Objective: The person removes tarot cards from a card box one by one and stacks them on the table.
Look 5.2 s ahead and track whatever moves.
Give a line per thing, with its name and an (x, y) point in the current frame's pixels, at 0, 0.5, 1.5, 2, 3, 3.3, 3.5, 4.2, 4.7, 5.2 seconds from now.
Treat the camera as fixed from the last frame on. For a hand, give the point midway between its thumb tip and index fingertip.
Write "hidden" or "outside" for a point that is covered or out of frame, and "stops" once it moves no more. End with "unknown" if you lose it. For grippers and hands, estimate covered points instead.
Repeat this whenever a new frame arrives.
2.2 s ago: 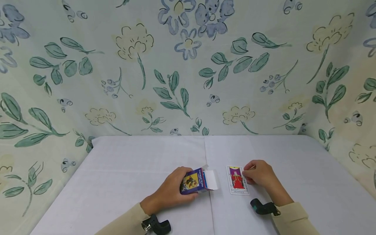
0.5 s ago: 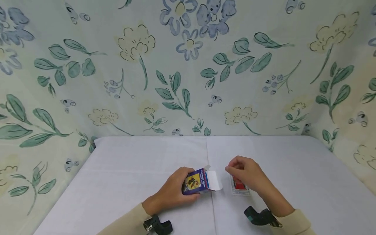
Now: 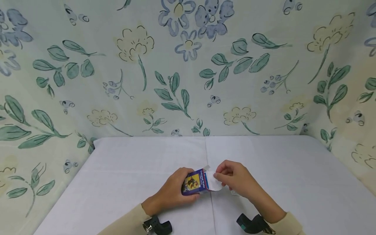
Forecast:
tarot card with blue starry sky: hidden hidden hidden (208, 180) (213, 180) (215, 179) (217, 179) (220, 177) (221, 177) (223, 175)
right hand: (219, 174) (214, 179) (211, 183) (212, 183) (221, 180) (225, 178) (227, 177) (234, 175) (237, 174) (240, 171)

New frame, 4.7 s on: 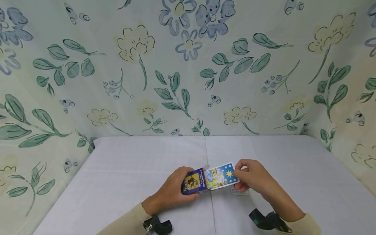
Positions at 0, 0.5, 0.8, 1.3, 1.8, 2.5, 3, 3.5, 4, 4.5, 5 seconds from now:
tarot card with blue starry sky: (222, 176) (223, 175) (225, 174) (228, 172) (232, 167) (241, 171) (241, 170) (244, 169) (242, 170) (241, 173) (241, 176)
right hand: (237, 174) (240, 171) (242, 170) (244, 168) (249, 165) (253, 158) (252, 159) (254, 158) (251, 162) (251, 167) (251, 170)

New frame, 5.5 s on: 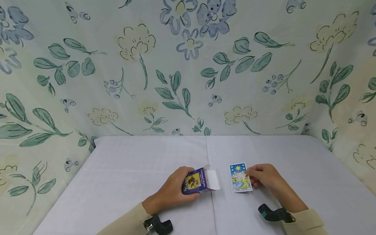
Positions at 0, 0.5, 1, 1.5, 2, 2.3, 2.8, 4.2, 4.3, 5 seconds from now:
right hand: (251, 173) (251, 176) (251, 178) (250, 178) (251, 178) (250, 176) (245, 174) (223, 179) (222, 180) (215, 187)

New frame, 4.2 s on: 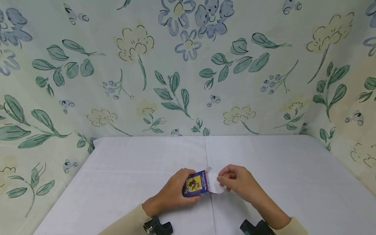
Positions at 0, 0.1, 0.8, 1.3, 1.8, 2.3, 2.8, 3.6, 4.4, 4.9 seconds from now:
tarot card with red-winged angel: hidden hidden hidden (212, 183) (214, 182) (216, 179) (219, 177) (223, 174) (229, 170) (233, 164)
right hand: (222, 178) (220, 179) (214, 187) (216, 185) (220, 183) (226, 178) (230, 176) (238, 170) (245, 164) (248, 161)

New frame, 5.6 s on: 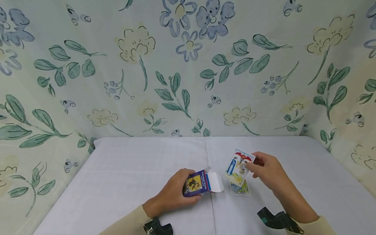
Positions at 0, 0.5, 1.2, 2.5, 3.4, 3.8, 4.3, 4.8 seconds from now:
tarot card with red-winged angel: (240, 167) (240, 172) (241, 173) (241, 177) (240, 179) stops
right hand: (249, 163) (248, 162) (249, 164) (250, 171) (249, 173) (249, 174) (249, 176) (249, 177)

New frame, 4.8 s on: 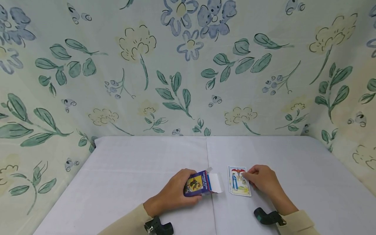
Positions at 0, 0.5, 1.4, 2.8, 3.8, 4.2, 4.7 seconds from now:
right hand: (250, 177) (251, 177) (250, 176) (232, 172) (218, 183) (215, 187) (215, 188)

